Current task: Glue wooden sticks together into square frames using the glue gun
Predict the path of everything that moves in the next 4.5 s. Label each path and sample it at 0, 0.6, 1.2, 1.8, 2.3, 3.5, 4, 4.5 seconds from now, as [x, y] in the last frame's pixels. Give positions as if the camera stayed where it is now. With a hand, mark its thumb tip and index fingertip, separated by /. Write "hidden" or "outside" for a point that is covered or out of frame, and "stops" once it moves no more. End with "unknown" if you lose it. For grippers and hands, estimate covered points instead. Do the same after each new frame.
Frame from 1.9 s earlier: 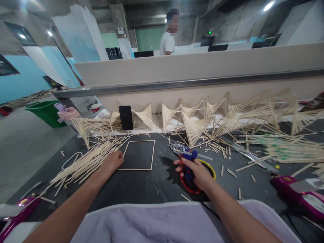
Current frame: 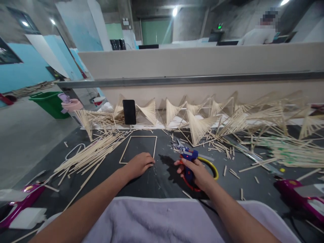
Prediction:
blue hot glue gun: [189, 159] [189, 159] [186, 162] [167, 140] [160, 143] [160, 147] stops
square wooden stick frame: [139, 149] [132, 154] [133, 157] stops
thin wooden stick: hidden hidden hidden hidden hidden [100, 157] [90, 179] [90, 179]
left hand: [153, 164]/[155, 165] [146, 170]/[149, 170] [120, 155]/[122, 150] [113, 153]/[117, 153] [102, 157]/[105, 157] [102, 151]/[102, 153] [96, 150]/[95, 150] [95, 159]/[97, 157]
right hand: [183, 159]/[180, 159] [182, 160]/[179, 160] [180, 161]/[179, 160] [163, 145]/[165, 141] [164, 148]/[166, 142] [162, 152]/[166, 146] stops

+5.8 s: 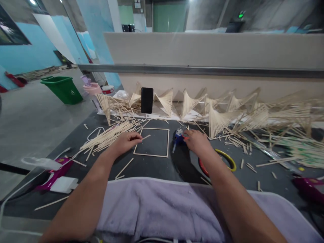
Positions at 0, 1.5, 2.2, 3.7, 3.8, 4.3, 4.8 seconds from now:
thin wooden stick: [139, 140] [149, 157] [150, 157] [150, 158] [150, 158] [147, 159] [118, 152]
left hand: [142, 141]/[142, 142] [134, 155]/[131, 156] [136, 154]/[130, 155] [144, 157]/[144, 157] [144, 156]/[144, 157] [136, 158]/[138, 160] [117, 148]/[119, 148]
right hand: [184, 139]/[184, 133] [164, 159]/[165, 162] [172, 155]/[170, 155] [171, 152]/[167, 150] stops

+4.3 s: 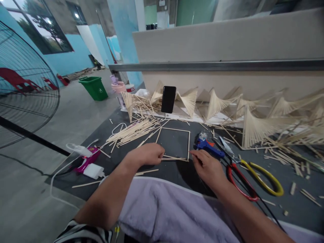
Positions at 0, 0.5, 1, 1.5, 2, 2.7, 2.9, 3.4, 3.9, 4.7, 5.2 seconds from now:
thin wooden stick: [167, 159] [138, 148] hidden hidden hidden hidden hidden hidden hidden hidden hidden
left hand: [156, 157]/[157, 159] [138, 144]/[139, 144] [142, 137]/[142, 138] [174, 157]/[175, 159] [152, 151]/[151, 151] [160, 150]/[160, 152] [159, 149]/[158, 152] [154, 148]/[155, 149] [157, 152]/[155, 152] [156, 152]/[155, 152] [166, 145]/[165, 145]
right hand: [194, 156]/[189, 153] [193, 158]/[188, 155] [194, 157]/[189, 154] [189, 162]/[184, 161] [194, 166]/[195, 166] [195, 164]/[197, 164] [194, 164]/[195, 164] [195, 162]/[196, 162] stops

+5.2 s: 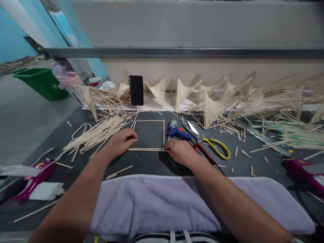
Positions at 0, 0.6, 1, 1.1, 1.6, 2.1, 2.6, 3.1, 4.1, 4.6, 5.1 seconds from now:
scissors with red and yellow handles: [205, 143] [205, 143] [205, 143] [205, 143] [202, 144] [233, 125] [184, 138] [165, 152] [165, 155] [163, 158] [165, 159]
thin wooden stick: [147, 150] [139, 152] [136, 150] [135, 150] [132, 147] [129, 146] [129, 144] [129, 144] [137, 154] [137, 150] [138, 155]
left hand: [136, 140]/[136, 141] [158, 154]/[158, 155] [156, 154]/[156, 154] [154, 152]/[155, 153] [149, 148]/[152, 148] [147, 145]/[149, 145] [140, 135]/[140, 138] [139, 134]/[138, 138] [145, 146]/[144, 150] [146, 146]/[147, 150] [149, 148]/[149, 155]
right hand: [169, 149]/[168, 150] [163, 152]/[162, 152] [162, 150]/[159, 149] [169, 141]/[166, 139] [212, 143]/[212, 144] [236, 124]/[234, 123] [184, 152]/[172, 138] [171, 158]/[160, 144] [168, 159]/[160, 150] [168, 162]/[161, 156] [168, 163]/[160, 156]

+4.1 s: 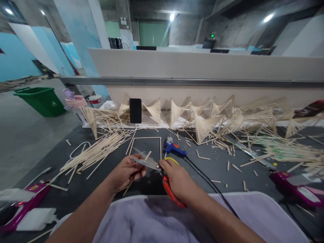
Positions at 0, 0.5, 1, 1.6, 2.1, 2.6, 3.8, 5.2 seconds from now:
left hand: [145, 163]/[144, 168] [146, 164]/[146, 168] [149, 165]/[148, 173] [144, 166]/[144, 174] [148, 162]/[147, 171] [145, 164]/[142, 173] [147, 163]/[145, 172] [144, 164]/[143, 170]
right hand: [167, 176]/[158, 167] [167, 179]/[159, 173] [166, 180]/[159, 174] [166, 181]/[158, 173] [167, 181]/[159, 172] [165, 180]/[158, 176] stops

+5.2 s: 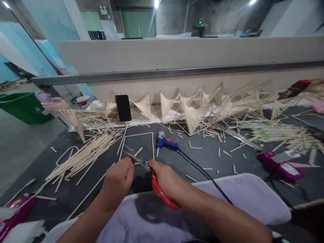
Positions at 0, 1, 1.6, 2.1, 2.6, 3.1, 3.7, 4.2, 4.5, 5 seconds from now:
scissors with red and yellow handles: [152, 173] [153, 173] [165, 173] [216, 151] [215, 155] stops
thin wooden stick: [128, 167] [127, 167] [129, 168] [129, 166] [129, 180] [129, 180] [102, 162] [143, 212] [145, 226] [124, 154]
left hand: [131, 163]/[132, 169] [133, 163]/[133, 170] [135, 162]/[135, 169] [139, 162]/[141, 166] [148, 179]/[147, 182] [145, 177]/[145, 181] [101, 143]/[109, 144] [148, 182]/[151, 179] outside [126, 152]/[126, 154]
right hand: [154, 175]/[147, 171] [155, 174]/[148, 171] [168, 180]/[164, 173] [217, 153]/[209, 146] [162, 177]/[153, 171] [156, 183]/[153, 183] [172, 162]/[170, 165] [162, 163]/[157, 165] [172, 149]/[167, 139] [169, 147]/[165, 138]

